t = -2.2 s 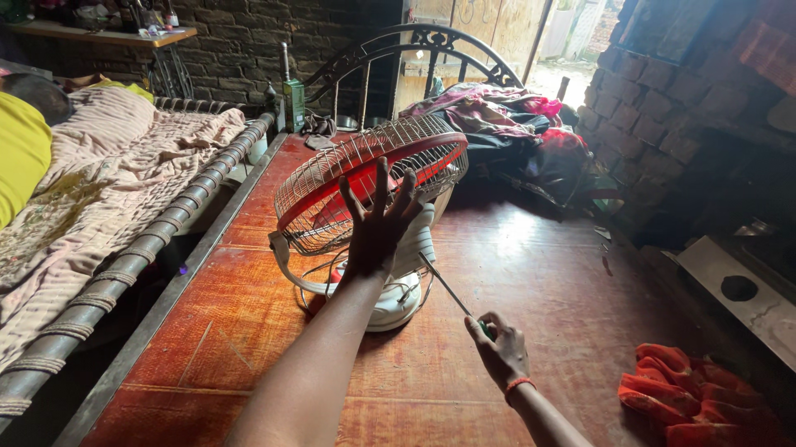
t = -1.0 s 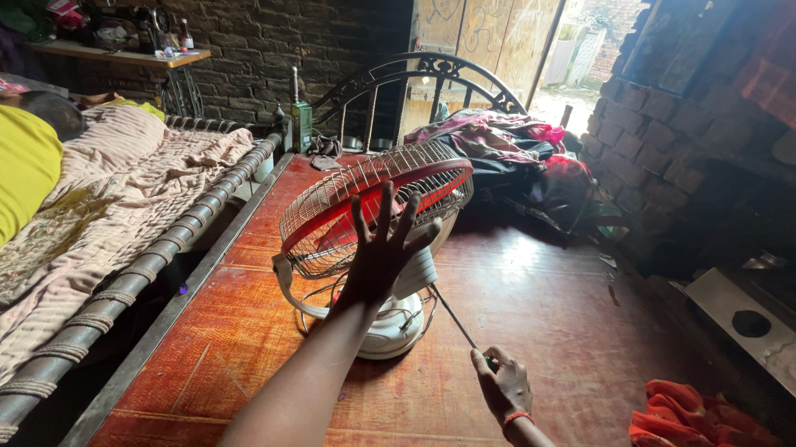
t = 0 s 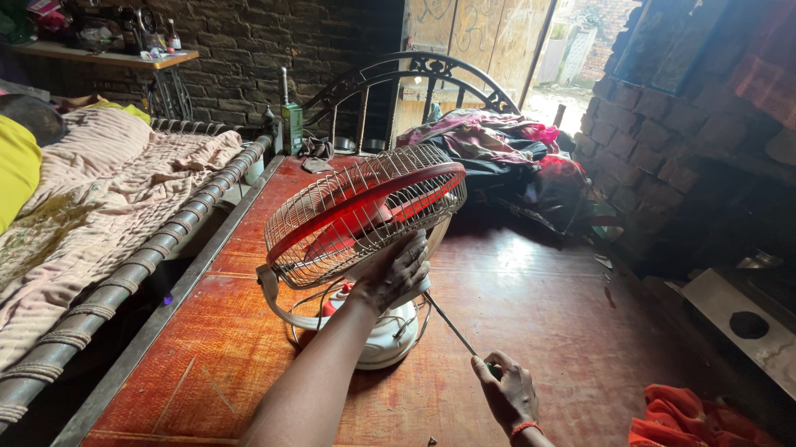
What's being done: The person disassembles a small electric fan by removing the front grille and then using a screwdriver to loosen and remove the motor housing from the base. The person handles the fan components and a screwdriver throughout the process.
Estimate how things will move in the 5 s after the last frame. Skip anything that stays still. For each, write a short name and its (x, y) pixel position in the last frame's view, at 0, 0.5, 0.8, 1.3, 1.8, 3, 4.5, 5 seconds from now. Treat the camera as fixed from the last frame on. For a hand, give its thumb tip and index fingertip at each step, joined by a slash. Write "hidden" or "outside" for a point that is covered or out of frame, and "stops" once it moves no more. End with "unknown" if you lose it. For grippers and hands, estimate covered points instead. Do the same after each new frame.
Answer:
red and white table fan: (371, 253) (368, 252) (367, 250) (373, 248) (375, 239) (372, 238) (373, 234) (374, 242)
green-handled screwdriver: (468, 346) (471, 342) (473, 334) (462, 340) (443, 363) (426, 391) stops
small dark screw: (432, 441) (432, 441) (432, 441) (432, 441) (432, 441) (432, 441) hidden (424, 297)
left hand: (408, 281)/(428, 263) (388, 267)/(417, 255) (383, 252)/(412, 244) (401, 279)/(424, 259) (411, 290)/(431, 273) stops
right hand: (474, 358)/(484, 371) (480, 355)/(490, 364) (482, 348)/(490, 359) (471, 350)/(482, 357) (453, 377)/(460, 376) (434, 398)/(425, 385) (417, 330)/(413, 325) (428, 304)/(428, 295)

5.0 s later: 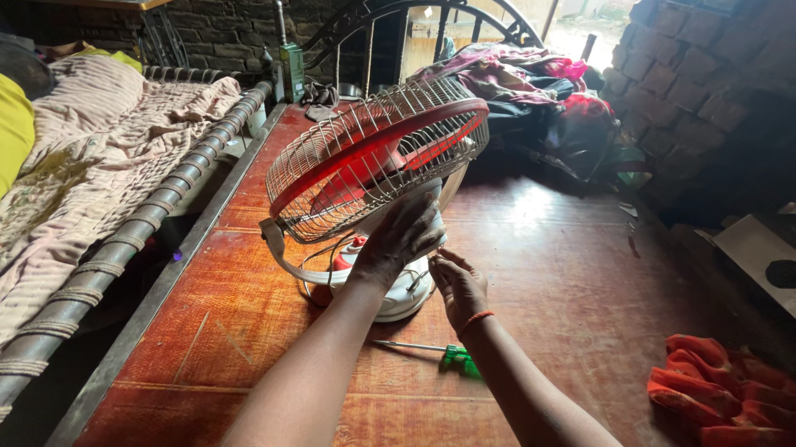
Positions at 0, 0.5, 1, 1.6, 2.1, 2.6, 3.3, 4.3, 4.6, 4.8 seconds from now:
left hand: (417, 246)/(442, 229) (413, 243)/(442, 229) (411, 241)/(440, 226) (414, 244)/(441, 227) (427, 244)/(446, 232) (427, 246)/(445, 233) (422, 244)/(441, 229) (402, 250)/(427, 204) (405, 248)/(421, 203) (410, 251)/(416, 203)
right hand: (441, 260)/(441, 250) (432, 259)/(439, 251) (429, 256)/(437, 250) (428, 255)/(438, 251) (428, 256)/(435, 251) (429, 258)/(438, 252) (426, 253)/(431, 253) (448, 230)/(446, 219) (448, 206)/(443, 192) (446, 198)/(442, 183)

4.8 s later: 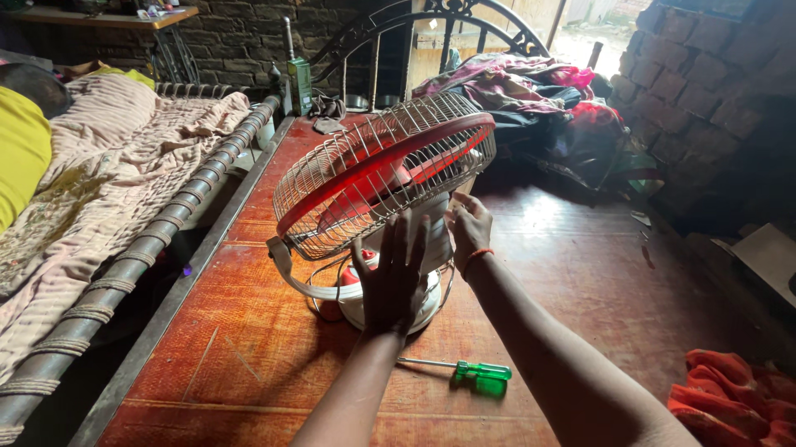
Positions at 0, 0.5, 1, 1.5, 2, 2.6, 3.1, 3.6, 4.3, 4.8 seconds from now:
red and white table fan: (388, 212) (388, 214) (388, 213) (391, 212) (388, 215) (383, 218) (385, 219) (384, 218) (396, 224) (394, 233)
left hand: (419, 268)/(425, 220) (421, 271)/(410, 220) (430, 275)/(365, 242) (431, 271)/(356, 241) (428, 279)/(364, 244) (406, 290)/(327, 248) (406, 290)/(316, 257) (406, 290)/(319, 250) (402, 301)/(330, 247) (397, 313)/(316, 258)
right hand: (455, 212)/(451, 196) (450, 212)/(446, 192) (447, 210)/(441, 213) (463, 197)/(452, 204) (459, 198)/(449, 208) (454, 206)/(442, 209) (464, 206)/(457, 206) (466, 207)/(457, 203) (474, 227)/(474, 219) (496, 236)/(491, 234)

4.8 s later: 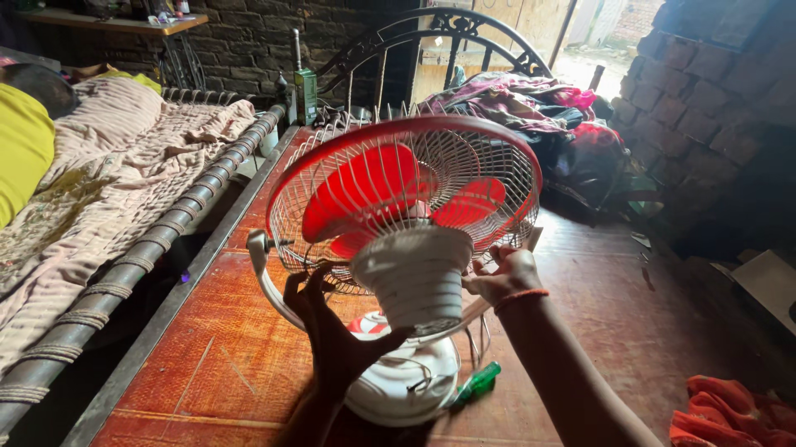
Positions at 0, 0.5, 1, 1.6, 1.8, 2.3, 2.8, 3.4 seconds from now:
red and white table fan: (404, 246) (397, 234) stops
left hand: (407, 327)/(328, 269) (397, 296)/(323, 242) (415, 287)/(360, 217) (440, 278)/(414, 167) (438, 280)/(419, 167) (435, 283)/(412, 176) (437, 283)/(404, 189) (432, 277)/(402, 185)
right hand: (504, 252)/(499, 250) (487, 229)/(481, 228) (482, 226)/(476, 224) (483, 220)/(476, 220) (484, 222)/(477, 220) (485, 222)/(479, 221) (487, 218)/(475, 219) (457, 237)/(447, 236)

